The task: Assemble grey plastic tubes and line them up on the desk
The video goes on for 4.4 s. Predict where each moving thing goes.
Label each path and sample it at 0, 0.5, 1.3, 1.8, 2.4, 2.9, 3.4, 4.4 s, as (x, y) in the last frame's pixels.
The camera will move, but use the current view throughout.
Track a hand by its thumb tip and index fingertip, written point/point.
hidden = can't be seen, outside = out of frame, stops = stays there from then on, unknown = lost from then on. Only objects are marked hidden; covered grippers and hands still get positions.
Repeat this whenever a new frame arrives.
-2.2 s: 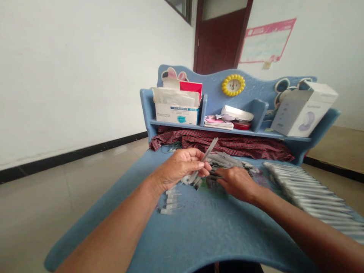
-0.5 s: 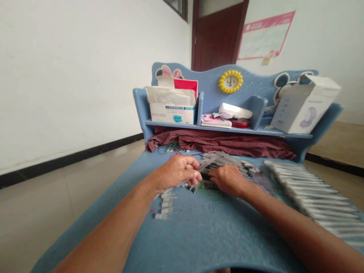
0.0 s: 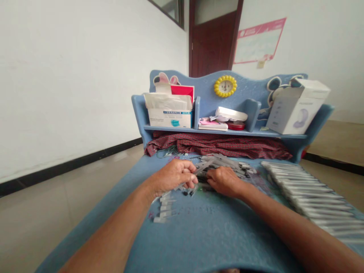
grey plastic pen tube: (201, 169) (199, 169) (199, 167) (200, 168) (200, 165) (206, 166) (208, 172) (206, 175)
left hand: (198, 178)/(196, 175) (194, 179)/(193, 176) (199, 175)/(196, 172) (205, 176)/(203, 172) (205, 171)/(203, 167) (205, 176)/(203, 173) (206, 180)/(204, 177) (203, 181)/(202, 182)
right hand: (210, 178)/(211, 181) (214, 173)/(215, 173) (215, 175)/(216, 172) (203, 179)/(207, 180) (209, 168)/(211, 171) (226, 154)/(226, 159) (223, 160)/(225, 166) (221, 160)/(219, 170)

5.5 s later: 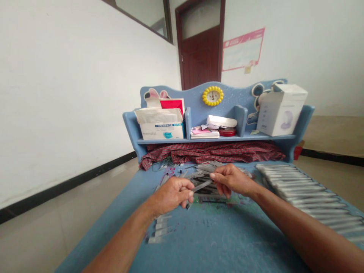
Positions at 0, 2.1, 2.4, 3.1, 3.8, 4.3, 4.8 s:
grey plastic pen tube: (199, 187) (207, 167) (212, 168) (293, 165) hidden hidden hidden
right hand: (210, 177)/(216, 185) (212, 159)/(211, 165) (227, 155)/(226, 159) (300, 160)/(305, 164) (293, 170)/(293, 168) (221, 203)/(216, 202) (219, 194)/(218, 197)

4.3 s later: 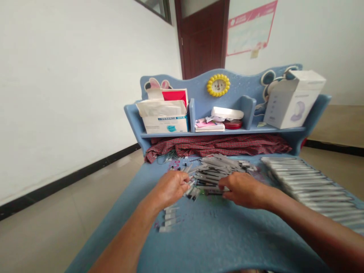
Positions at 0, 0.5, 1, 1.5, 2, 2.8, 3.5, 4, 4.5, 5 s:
grey plastic pen tube: hidden hidden (205, 183) (189, 170) (185, 169) (190, 168) (187, 163) (182, 160) (185, 165) (187, 167)
thin black pen refill: (214, 194) hidden hidden hidden (224, 194) (210, 175) hidden hidden hidden hidden
left hand: (188, 187)/(188, 191) (192, 190)/(191, 195) (206, 179)/(206, 185) (186, 165)/(186, 167) (183, 164)/(182, 166) (188, 166)/(189, 168) (184, 164)/(186, 165) (178, 162)/(181, 162) (185, 165)/(187, 167) (187, 165)/(189, 167)
right hand: (226, 195)/(222, 194) (224, 187)/(223, 189) (208, 192)/(212, 194) (227, 195)/(226, 199) (221, 193)/(224, 195) (221, 178)/(214, 174) (215, 182)/(218, 186) (217, 188)/(217, 188) (207, 186)/(207, 187) (206, 186)/(206, 186)

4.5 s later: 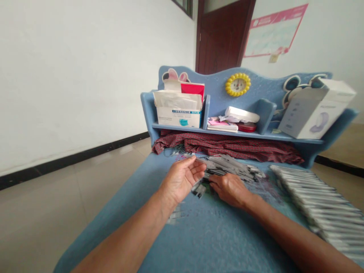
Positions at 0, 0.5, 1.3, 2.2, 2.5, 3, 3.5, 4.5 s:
left hand: (196, 159)/(198, 161) (198, 160)/(201, 162) (199, 161)/(202, 163) (199, 161)/(198, 162) (199, 162)/(199, 163) (203, 160)/(200, 162) stops
right hand: (214, 184)/(213, 185) (213, 184)/(212, 184) (217, 183)/(215, 185) (215, 175)/(220, 177) (215, 176)/(220, 177) (217, 177)/(219, 173) (219, 172)/(219, 174) (218, 174)/(217, 183)

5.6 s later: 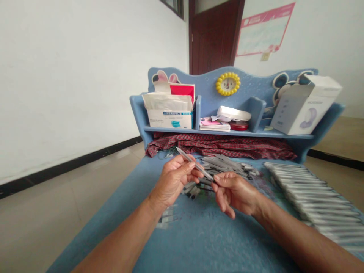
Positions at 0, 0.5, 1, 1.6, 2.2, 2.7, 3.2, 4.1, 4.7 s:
grey plastic pen tube: (195, 165) (196, 165) (200, 169) (210, 160) (207, 163) (203, 170) (198, 177) (198, 179) (202, 172)
left hand: (197, 165)/(194, 163) (199, 168)/(199, 167) (204, 173)/(205, 171) (202, 190)/(200, 194) (201, 194)/(201, 197) (187, 164)/(186, 162) (180, 159)/(178, 158) (181, 159)/(177, 157) (188, 166)/(189, 159)
right hand: (214, 178)/(214, 193) (214, 179)/(215, 195) (214, 186)/(216, 194) (220, 175)/(218, 181) (217, 179)/(218, 186) (215, 185)/(219, 192) (210, 191)/(214, 198) (210, 193)/(214, 199) (214, 187)/(218, 191)

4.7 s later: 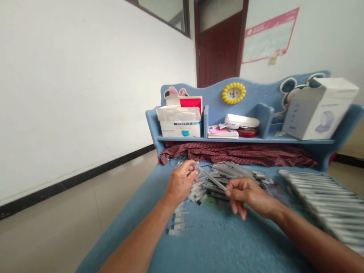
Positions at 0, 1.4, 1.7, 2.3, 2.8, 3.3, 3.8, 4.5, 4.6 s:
grey plastic pen tube: (212, 178) (218, 169) (217, 170) (214, 180) (215, 179) (215, 182) (212, 186) (209, 183) (209, 183)
left hand: (199, 173)/(199, 165) (218, 183)/(212, 181) (220, 184)/(213, 182) (206, 175)/(203, 173) (211, 182)/(209, 181) (196, 169)/(195, 170) (200, 172)/(198, 173) (200, 170)/(197, 178) (201, 170)/(198, 178)
right hand: (224, 194)/(229, 199) (219, 186)/(219, 191) (218, 187)/(219, 193) (221, 197)/(222, 200) (219, 195)/(222, 197) (226, 197)/(230, 201) (221, 200)/(226, 206) (219, 199)/(228, 210) (219, 199)/(226, 209)

